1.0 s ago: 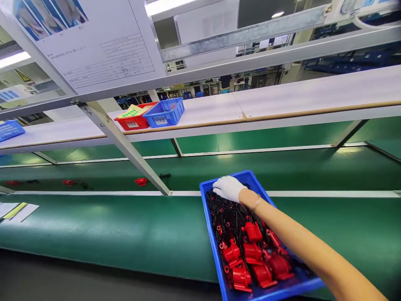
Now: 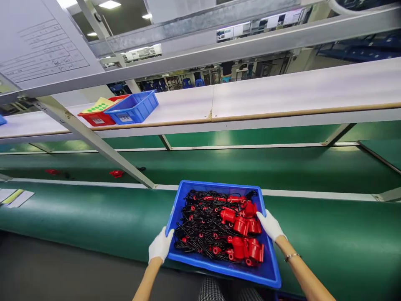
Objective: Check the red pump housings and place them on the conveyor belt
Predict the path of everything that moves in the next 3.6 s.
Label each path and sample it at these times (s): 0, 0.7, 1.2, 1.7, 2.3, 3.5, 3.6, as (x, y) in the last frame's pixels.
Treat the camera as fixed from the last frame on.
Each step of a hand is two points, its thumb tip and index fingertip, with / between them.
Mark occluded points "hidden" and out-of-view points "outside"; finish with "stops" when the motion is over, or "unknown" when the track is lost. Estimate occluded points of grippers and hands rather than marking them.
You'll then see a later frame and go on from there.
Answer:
large blue bin of pumps: (221, 230) (214, 226) (201, 219) (201, 219) (201, 219) (217, 226) (216, 223)
red pump housing with cord: (229, 216) (229, 217) (224, 214) (214, 226) (215, 243) (239, 157) (240, 154)
left hand: (171, 229)/(167, 228) (171, 220)/(170, 216) (203, 209)/(214, 206) (191, 214)/(207, 210) (183, 235)/(205, 216) (179, 194)/(179, 194) (179, 194)/(179, 195)
right hand: (256, 213)/(258, 214) (237, 209)/(238, 205) (222, 210)/(221, 225) (220, 230)/(221, 244) (211, 258)/(215, 229) unknown

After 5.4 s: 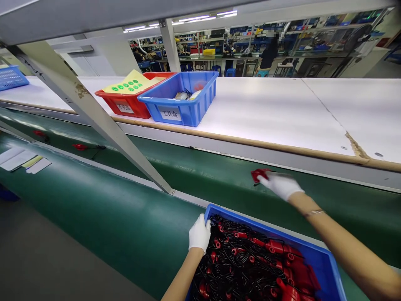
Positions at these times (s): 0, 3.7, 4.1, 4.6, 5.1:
large blue bin of pumps: (263, 266) (263, 281) (262, 291) outside outside
red pump housing with cord: hidden (303, 274) (303, 274) outside outside
left hand: (207, 221)/(206, 221) (204, 235)/(200, 231) (205, 235)/(200, 231) (239, 267)/(235, 252) outside

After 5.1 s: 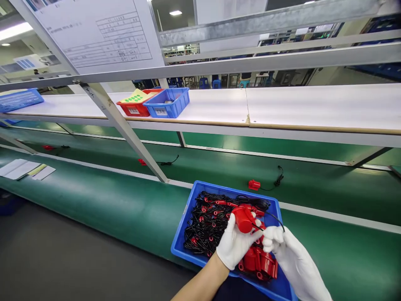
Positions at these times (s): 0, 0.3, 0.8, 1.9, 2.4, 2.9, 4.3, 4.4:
red pump housing with cord: (244, 219) (237, 223) (241, 238) (246, 241) (267, 243) hidden (296, 191) (296, 191)
left hand: (232, 213)/(253, 215) (231, 227)/(233, 205) (236, 235)/(249, 226) (236, 252)/(233, 220) (223, 216)/(212, 197) (191, 203)/(186, 203) stops
right hand: (281, 232)/(276, 243) (271, 234)/(269, 238) (263, 241)/(258, 257) (251, 255)/(258, 262) (287, 260)/(271, 239) unknown

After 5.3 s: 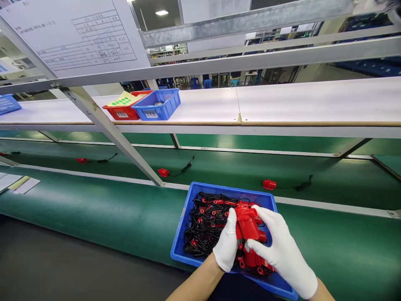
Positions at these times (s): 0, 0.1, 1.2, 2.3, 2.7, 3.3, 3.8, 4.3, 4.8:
red pump housing with cord: (246, 223) (244, 222) (250, 241) (265, 222) (280, 212) outside outside outside (319, 185)
left hand: (231, 209)/(254, 213) (229, 210)/(249, 209) (253, 266)/(240, 221) (242, 236)/(247, 230) (218, 228)/(221, 224) (199, 210)/(196, 202) (190, 204)/(185, 206) stops
right hand: (250, 239)/(253, 210) (247, 236)/(253, 209) (265, 254)/(264, 250) (275, 221)/(283, 251) (291, 215)/(299, 238) outside outside/(399, 199) outside (313, 183)/(315, 185)

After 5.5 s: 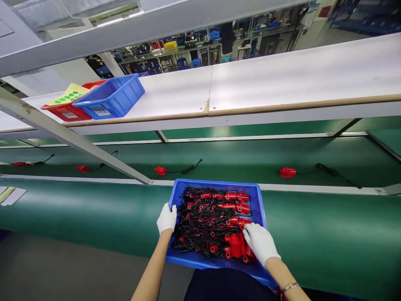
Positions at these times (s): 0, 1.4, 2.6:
large blue bin of pumps: (216, 227) (208, 232) (208, 232)
red pump housing with cord: (249, 245) (227, 225) (227, 241)
right hand: (246, 229)/(247, 229) (224, 235)/(226, 225) (232, 257)/(233, 239)

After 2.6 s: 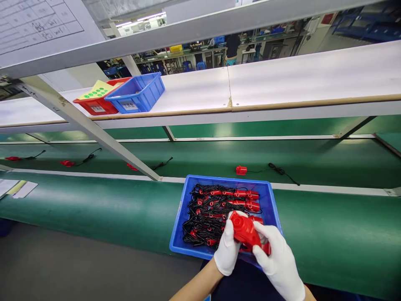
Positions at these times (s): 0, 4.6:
large blue bin of pumps: (227, 222) (232, 194)
red pump housing with cord: (245, 231) (244, 184)
right hand: (254, 244)/(253, 228) (198, 181)/(202, 175)

